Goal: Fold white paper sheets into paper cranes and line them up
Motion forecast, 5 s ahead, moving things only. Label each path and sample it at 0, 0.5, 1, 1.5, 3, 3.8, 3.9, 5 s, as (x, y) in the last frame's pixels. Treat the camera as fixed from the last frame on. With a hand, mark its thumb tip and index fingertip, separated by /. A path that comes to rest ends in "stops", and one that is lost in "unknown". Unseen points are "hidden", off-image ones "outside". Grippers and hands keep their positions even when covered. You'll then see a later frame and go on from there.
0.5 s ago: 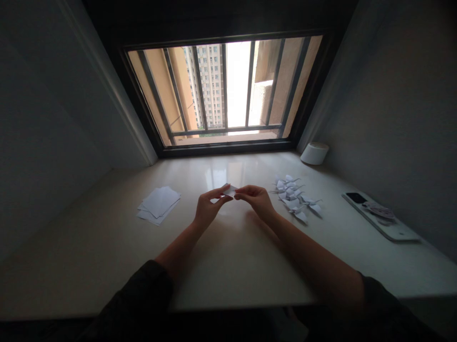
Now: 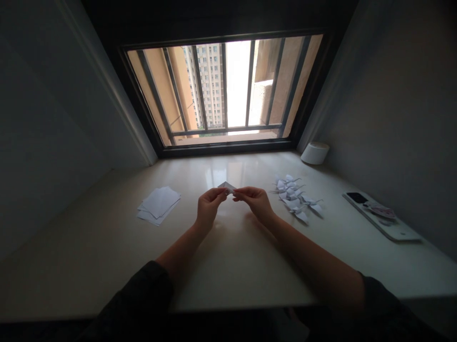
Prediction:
partly folded white paper: (227, 187) (226, 186) (226, 186) (226, 187) (226, 189) (226, 190) (225, 189) (229, 199)
left hand: (227, 193)/(227, 190) (227, 194)/(225, 192) (226, 193)/(224, 193) (226, 192)/(221, 194) (228, 194)/(218, 192) (228, 193)/(217, 191) (226, 193)/(216, 190) (231, 196)/(231, 194)

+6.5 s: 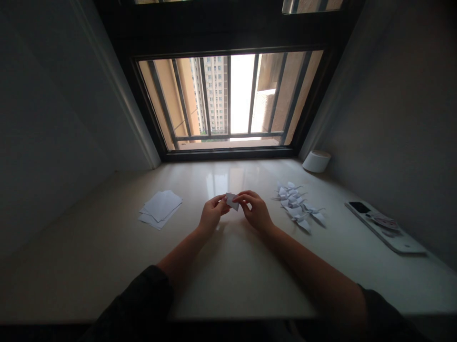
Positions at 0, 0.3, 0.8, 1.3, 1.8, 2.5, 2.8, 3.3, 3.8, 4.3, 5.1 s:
left hand: (229, 198)/(231, 196) (227, 197)/(228, 195) (233, 200)/(228, 188) (232, 200)/(228, 191) (236, 205)/(234, 199) (233, 205)/(229, 198) (233, 208)/(229, 199) (231, 204)/(229, 191) (232, 207)/(233, 191) (227, 203)/(230, 192) (229, 201)/(230, 190)
right hand: (241, 202)/(234, 202) (240, 204)/(230, 205) (235, 202)/(234, 201) (239, 200)/(237, 199) (239, 204)/(236, 198) (243, 202)/(237, 197) (246, 198)/(245, 196) (238, 205)/(236, 192) (239, 205)/(236, 200) (240, 203)/(236, 200) (236, 203)/(235, 191)

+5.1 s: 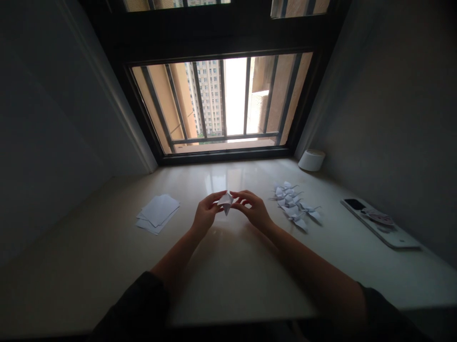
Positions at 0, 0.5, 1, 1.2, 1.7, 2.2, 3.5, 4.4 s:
left hand: (225, 203)/(226, 192) (228, 205)/(231, 195) (231, 209)/(233, 199) (229, 208)/(233, 199) (232, 206)/(236, 205) (232, 206)/(233, 203) (227, 203)/(227, 201) (230, 206)/(225, 195)

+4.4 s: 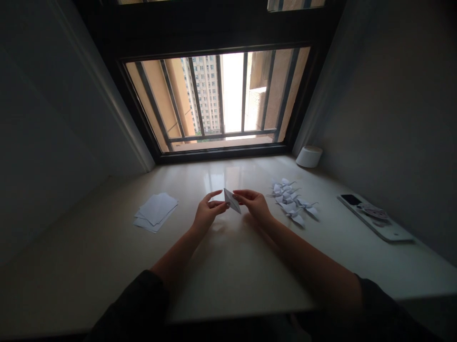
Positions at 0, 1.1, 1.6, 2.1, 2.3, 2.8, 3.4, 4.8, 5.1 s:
partly folded white paper: (232, 200) (228, 202) (225, 199) (222, 201) (222, 201) (221, 202) (220, 204) (220, 197) (221, 199)
left hand: (228, 203)/(223, 192) (225, 199)/(226, 200) (223, 197)/(225, 196) (223, 197)/(225, 201) (221, 196)/(223, 195) (216, 193)/(220, 193) (213, 193)/(219, 194) (223, 197)/(226, 197) (223, 197)/(225, 197)
right hand: (235, 196)/(234, 193) (231, 201)/(229, 193) (229, 205)/(227, 207) (226, 208)/(224, 210) (227, 208)/(225, 208) (227, 208)/(224, 208) (225, 210)/(224, 212) (229, 203)/(227, 194) (230, 202)/(229, 197)

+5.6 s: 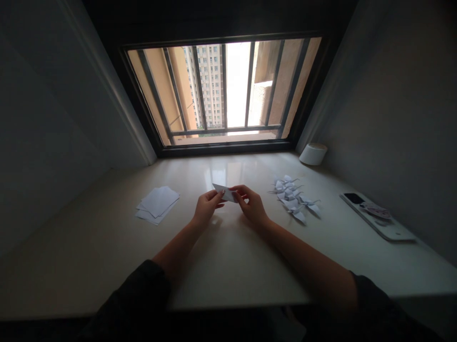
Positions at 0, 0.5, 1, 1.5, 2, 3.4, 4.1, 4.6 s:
left hand: (226, 192)/(227, 193) (224, 191)/(227, 193) (220, 187)/(220, 182) (227, 193)/(223, 182) (228, 195)/(225, 184) (231, 204)/(231, 190) (228, 199)/(228, 187) (229, 200)/(231, 191)
right hand: (235, 194)/(231, 191) (227, 204)/(227, 193) (232, 199)/(228, 197) (231, 197)/(231, 197) (238, 194)/(237, 193) (238, 198)/(236, 196) (235, 198)/(237, 188) (234, 200)/(232, 193)

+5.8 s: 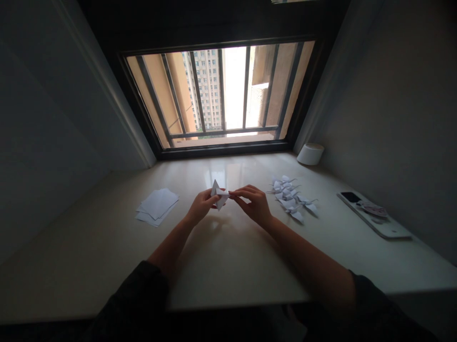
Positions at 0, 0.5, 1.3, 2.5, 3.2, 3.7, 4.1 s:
partly folded white paper: (219, 195) (219, 191) (227, 195) (227, 200) (230, 191) stops
left hand: (222, 195)/(225, 190) (221, 194)/(224, 188) (225, 202)/(228, 191) (227, 202)/(227, 196) (226, 195)/(230, 194) (227, 197)/(230, 196) (228, 198)/(231, 198)

